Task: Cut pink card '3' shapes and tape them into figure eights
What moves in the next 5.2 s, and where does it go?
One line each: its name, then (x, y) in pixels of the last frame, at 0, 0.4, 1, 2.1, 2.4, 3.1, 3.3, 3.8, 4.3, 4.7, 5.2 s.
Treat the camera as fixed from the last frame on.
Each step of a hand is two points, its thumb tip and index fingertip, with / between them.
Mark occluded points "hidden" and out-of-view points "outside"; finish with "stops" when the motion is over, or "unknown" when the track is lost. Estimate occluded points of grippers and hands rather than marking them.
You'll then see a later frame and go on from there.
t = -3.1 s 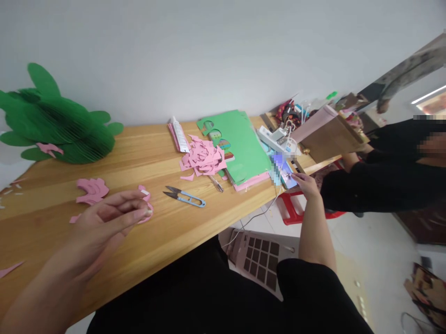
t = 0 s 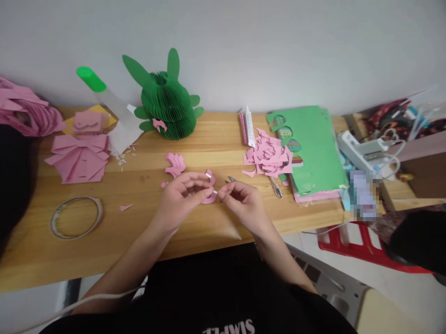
left hand: (214, 191)/(209, 181) (204, 193)/(208, 187) (214, 204)/(211, 187) (213, 203)/(211, 187) (212, 199)/(211, 186) (213, 200)/(212, 185) (212, 199)/(211, 185) (215, 202)/(211, 182) (217, 207)/(209, 185) (202, 191)/(207, 184) (201, 194)/(211, 190)
right hand: (217, 193)/(220, 197) (216, 175)/(218, 178) (212, 174)/(212, 180) (211, 173)/(211, 179) (210, 172)/(211, 180) (211, 174)/(211, 180) (212, 174)/(211, 180) (211, 174)/(211, 179) (211, 174)/(216, 176) (217, 166)/(222, 171) (209, 185)/(215, 190)

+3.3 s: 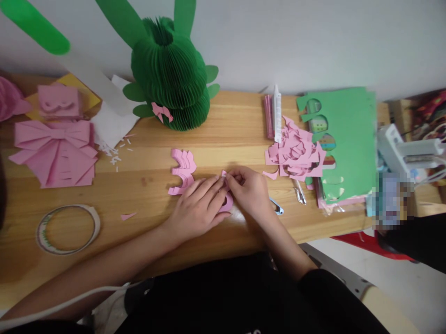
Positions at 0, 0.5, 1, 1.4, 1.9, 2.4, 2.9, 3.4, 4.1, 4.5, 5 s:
left hand: (229, 209)/(227, 190) (232, 213)/(227, 186) (235, 218)/(224, 188) (220, 204)/(224, 193) (221, 211)/(234, 206) (217, 210)/(222, 200) (223, 215)/(223, 198) (224, 215)/(223, 199) (224, 216)/(225, 196) (226, 219)/(226, 196) (209, 204)/(207, 194)
right hand: (226, 175)/(226, 181) (226, 175)/(226, 181) (226, 175)/(232, 178) (238, 171)/(243, 176) (235, 207)/(238, 207) (234, 198)/(237, 203) (229, 192)/(229, 199) (229, 192)/(229, 197) (229, 192)/(228, 196) (227, 191)/(230, 196) (230, 193)/(234, 189)

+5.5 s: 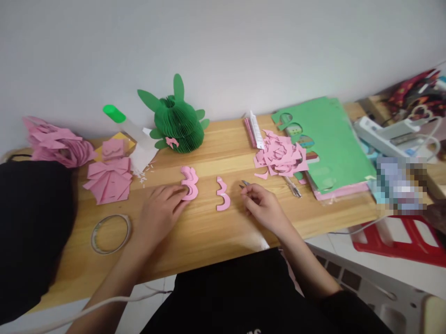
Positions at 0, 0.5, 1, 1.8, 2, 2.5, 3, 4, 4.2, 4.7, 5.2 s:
blue-handled thread snips: (247, 186) (247, 186) (247, 186) (256, 193) (255, 193) (257, 193) (260, 200) stops
roll of white double-sided tape: (111, 234) (111, 234) (111, 234) (111, 234) (111, 234) (114, 233) (190, 236) (232, 225) (232, 225) (231, 233) (230, 240)
left hand: (188, 199)/(189, 195) (131, 214)/(133, 214) (141, 183)/(141, 179) (84, 174)/(93, 169) (98, 204)/(104, 204) (110, 217)/(112, 219) (175, 218)/(176, 215) (222, 229)/(237, 219) (228, 232)/(237, 218) (223, 229)/(228, 210) (220, 229)/(227, 224)
right hand: (243, 197)/(242, 196) (250, 211)/(247, 211) (247, 215)/(244, 217) (268, 205)/(258, 191) (266, 205)/(257, 191) (265, 205)/(258, 192) (240, 215)/(234, 207) (232, 241)/(231, 245) (232, 243)/(229, 243) (235, 242)/(229, 236) (234, 251)/(229, 242)

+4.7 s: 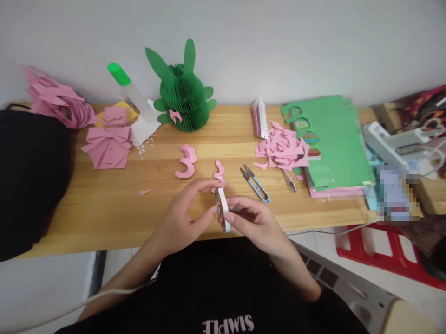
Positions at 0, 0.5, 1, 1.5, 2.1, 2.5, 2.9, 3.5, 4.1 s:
blue-handled thread snips: (256, 184) (256, 184) (256, 183) (261, 182) (266, 212) (248, 221) (245, 222) (244, 221) (246, 218)
roll of white double-sided tape: (222, 210) (220, 216) (216, 232) (215, 247) (216, 261) (218, 270) (219, 269) (219, 269) (213, 266)
left hand: (214, 205)/(222, 187) (212, 205)/(219, 200) (212, 204)/(213, 207) (211, 213)/(215, 214) (217, 218)/(221, 224) (219, 220)/(222, 229) (223, 226)/(222, 234) (220, 226)/(224, 237) (214, 223)/(220, 228)
right hand: (224, 217)/(220, 211) (222, 224)/(219, 218) (252, 188)/(254, 184) (264, 196)/(261, 190) (274, 218)/(276, 234) (252, 220)/(261, 245) (249, 221)/(263, 248) (246, 220)/(266, 245) (251, 218)/(269, 240)

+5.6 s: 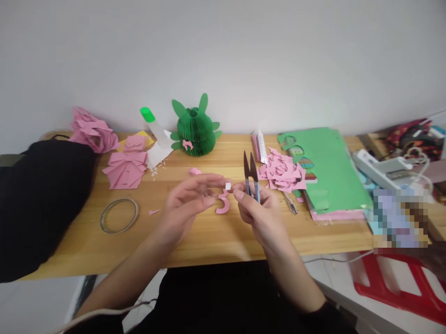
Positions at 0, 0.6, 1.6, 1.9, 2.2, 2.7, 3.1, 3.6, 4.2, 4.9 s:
blue-handled thread snips: (252, 178) (264, 180) (243, 198) (242, 198) (241, 198) (239, 198) (243, 203) (255, 219) (253, 219) (260, 208)
small white piece of tape: (228, 186) (240, 189) (234, 178) (232, 178) (230, 179) (230, 181) (218, 177) (239, 174) (241, 183) (218, 198)
left hand: (217, 199)/(221, 179) (236, 188)/(235, 196) (231, 181)/(231, 184) (229, 182)/(231, 184) (229, 181)/(230, 185) (229, 182)/(228, 190) (217, 179)/(217, 181) (231, 204)/(238, 178) (229, 209)/(240, 189) (218, 217)/(219, 202)
right hand: (230, 190)/(229, 195) (241, 189)/(245, 198) (252, 196)/(241, 223) (251, 194)/(242, 222) (248, 194)/(244, 224) (246, 195)/(245, 227) (248, 208)/(251, 233) (251, 225)/(269, 241) (246, 222)/(262, 232) (223, 222)/(222, 220)

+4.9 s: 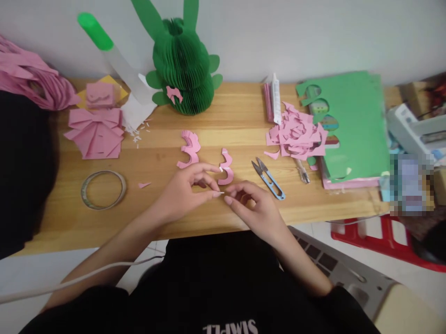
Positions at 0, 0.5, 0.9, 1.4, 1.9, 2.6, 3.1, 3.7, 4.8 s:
left hand: (222, 191)/(222, 173) (211, 189)/(216, 179) (211, 197)/(210, 192) (213, 202)/(212, 196) (214, 202)/(213, 195) (215, 202)/(213, 194) (218, 207)/(217, 194) (219, 206)/(215, 196) (213, 199)/(217, 193)
right hand: (227, 197)/(226, 194) (227, 186)/(226, 190) (221, 181)/(220, 187) (221, 183)/(220, 188) (221, 184)/(221, 188) (221, 184)/(221, 188) (221, 184)/(219, 187) (231, 190)/(223, 183) (235, 190)/(228, 181)

